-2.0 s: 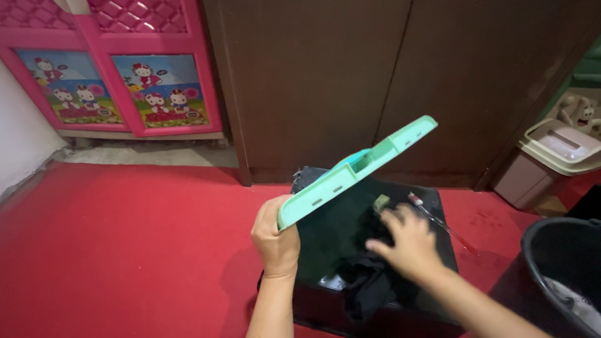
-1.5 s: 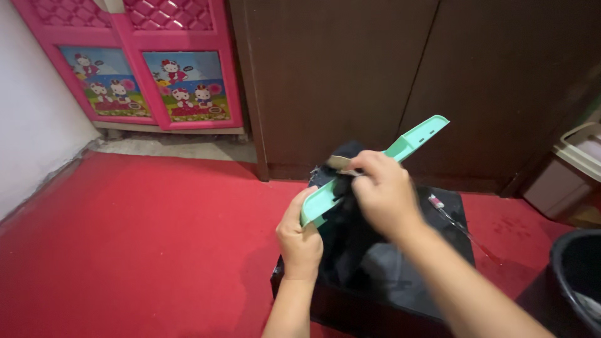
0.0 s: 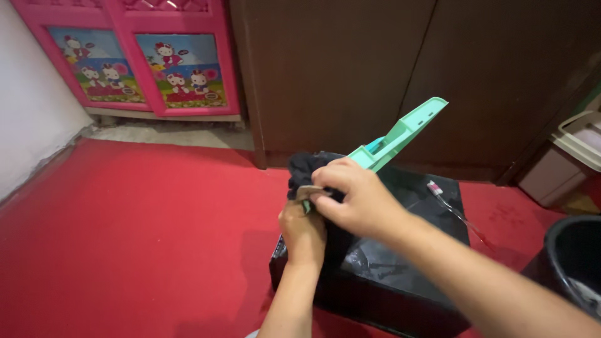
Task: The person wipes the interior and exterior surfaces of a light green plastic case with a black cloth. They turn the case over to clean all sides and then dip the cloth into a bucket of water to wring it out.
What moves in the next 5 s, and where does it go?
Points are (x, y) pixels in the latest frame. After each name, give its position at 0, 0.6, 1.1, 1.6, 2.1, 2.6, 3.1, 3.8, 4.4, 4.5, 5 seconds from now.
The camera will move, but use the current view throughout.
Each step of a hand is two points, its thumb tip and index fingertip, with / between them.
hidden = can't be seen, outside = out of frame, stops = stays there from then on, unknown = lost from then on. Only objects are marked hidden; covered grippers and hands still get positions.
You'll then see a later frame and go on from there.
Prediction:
light green plastic case panel: (374, 160) (372, 158) (368, 160) (376, 151) (382, 153) (377, 158) (372, 152) (376, 162) (370, 182) (366, 189) (347, 191)
black cloth: (324, 202) (312, 171) (365, 207) (341, 220) (350, 230) (340, 257) (349, 220) (342, 180) (449, 184) (462, 177) (439, 176)
left hand: (312, 200)/(316, 189) (312, 191)/(316, 186) (310, 200)/(311, 178) (315, 199)/(315, 179) (320, 204)/(324, 181) (323, 195)/(320, 184) (308, 204)/(312, 178) (313, 192)/(309, 179) (289, 197)/(294, 185) (286, 196)/(288, 185) (269, 198)/(271, 188)
right hand: (319, 198)/(319, 187) (322, 212)/(303, 215) (390, 175)/(379, 156) (330, 174)/(336, 166) (337, 197)/(331, 191) (315, 190)/(317, 185) (360, 178)/(347, 166) (313, 206)/(302, 190) (483, 139)/(475, 117) (471, 137)/(459, 122) (454, 127)/(436, 124)

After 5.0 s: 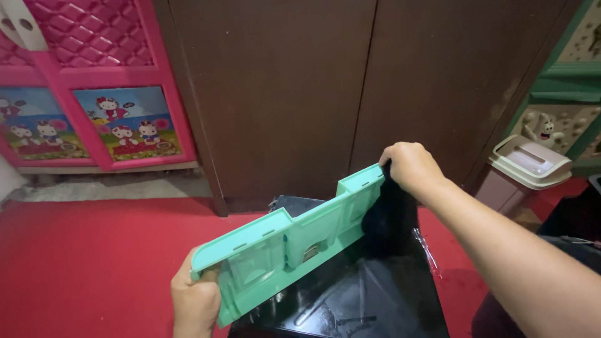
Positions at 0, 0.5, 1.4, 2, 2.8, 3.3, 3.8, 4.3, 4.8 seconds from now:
light green plastic case panel: (302, 239) (297, 239) (306, 240) (320, 238) (304, 253) (343, 255) (340, 267) (343, 269) (335, 262)
black cloth: (390, 214) (370, 225) (392, 215) (462, 231) (348, 229) (366, 261) (353, 258) (334, 263) (335, 260)
left hand: (219, 258)/(221, 246) (215, 258)/(217, 248) (220, 257)/(219, 247) (227, 259)/(227, 247) (234, 250)/(244, 245) (230, 242)/(255, 246) (224, 249)/(260, 250) (225, 251)/(255, 250) (228, 248)/(260, 245)
right hand: (397, 164)/(381, 163) (381, 173)/(366, 166) (389, 163)/(388, 158) (469, 178)/(466, 181) (357, 182)/(351, 180) (293, 249)/(287, 243) (287, 252)/(274, 249) (262, 278)/(245, 273) (266, 283)/(263, 282)

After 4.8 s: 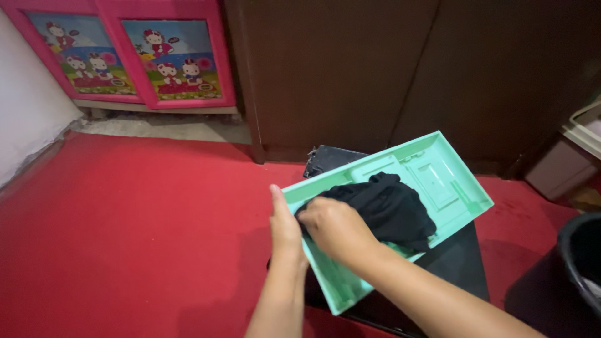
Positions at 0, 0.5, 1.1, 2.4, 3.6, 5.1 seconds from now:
light green plastic case panel: (380, 214) (383, 218) (386, 220) (393, 213) (381, 200) (401, 190)
black cloth: (385, 211) (387, 216) (407, 210) (410, 205) (381, 223) (419, 248)
left hand: (272, 188)/(301, 190) (273, 190)/(303, 191) (282, 186)/(305, 191) (290, 185)/(314, 194) (277, 183)/(299, 192) (301, 179)/(311, 177)
right hand: (310, 225)/(307, 225) (325, 241)/(327, 245) (353, 205)/(355, 199) (362, 202)/(352, 195) (358, 199)/(354, 189) (385, 280)/(364, 261)

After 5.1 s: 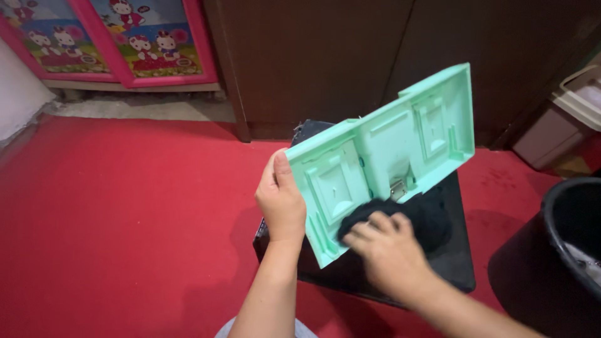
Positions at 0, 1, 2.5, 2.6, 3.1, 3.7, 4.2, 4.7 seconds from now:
light green plastic case panel: (383, 161) (375, 162) (381, 167) (378, 165) (369, 156) (366, 161) (376, 164) (379, 168)
black cloth: (404, 221) (440, 220) (404, 234) (403, 235) (399, 237) (405, 237) (402, 228) (424, 231)
left hand: (278, 154)/(290, 152) (270, 153)/(281, 142) (266, 151)/(282, 147) (264, 153)/(281, 147) (260, 156)/(274, 152) (258, 160)/(274, 157) (259, 155)/(273, 151) (266, 153)/(276, 150)
right hand: (370, 254)/(349, 236) (487, 176)/(490, 181) (345, 264)/(335, 242) (350, 262)/(339, 245) (329, 273)/(326, 256) (328, 278)/(334, 265) (398, 186)/(401, 182) (385, 222)/(386, 218)

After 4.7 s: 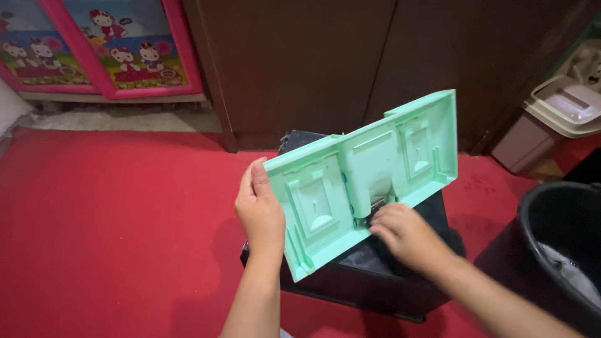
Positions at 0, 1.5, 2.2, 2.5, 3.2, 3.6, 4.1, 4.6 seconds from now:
light green plastic case panel: (366, 178) (372, 182) (350, 197) (355, 199) (355, 204) (351, 210) (346, 213) (344, 211)
black cloth: (413, 239) (447, 235) (429, 207) (424, 204) (416, 198) (427, 205) (401, 207) (406, 217)
left hand: (254, 165)/(265, 161) (252, 162)/(267, 160) (254, 170)/(263, 169) (272, 180)/(277, 182) (271, 186)/(272, 186) (260, 189)/(262, 189) (249, 187)/(251, 187) (385, 280)/(366, 216)
right hand: (375, 231)/(376, 226) (414, 209)/(414, 206) (352, 185)/(355, 168) (361, 157)/(363, 150) (340, 185)/(338, 168) (367, 169)/(373, 171) (392, 178)/(392, 167) (374, 190)/(366, 178)

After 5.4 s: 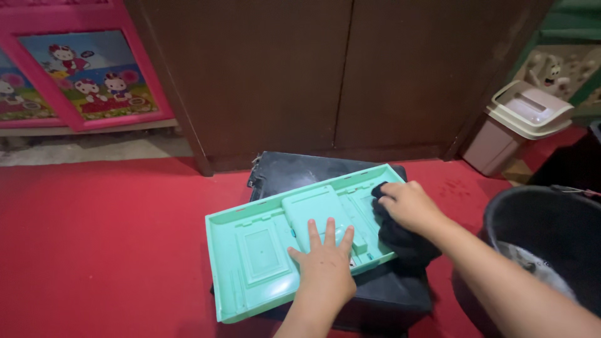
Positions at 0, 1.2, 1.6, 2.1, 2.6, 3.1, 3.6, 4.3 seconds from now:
light green plastic case panel: (315, 237) (325, 230) stops
black cloth: (402, 235) (385, 242) (380, 230) (383, 229) (381, 227) (390, 224) (382, 228) (382, 229)
left hand: (342, 279)/(348, 228) (366, 276)/(356, 223) (366, 275)/(355, 224) stops
right hand: (381, 201)/(384, 198) (361, 217)/(357, 197) (373, 235)/(374, 224) (367, 194)/(368, 197) (357, 200)/(351, 193) (406, 171)/(402, 169) (352, 189)/(343, 186) (358, 191)/(359, 189)

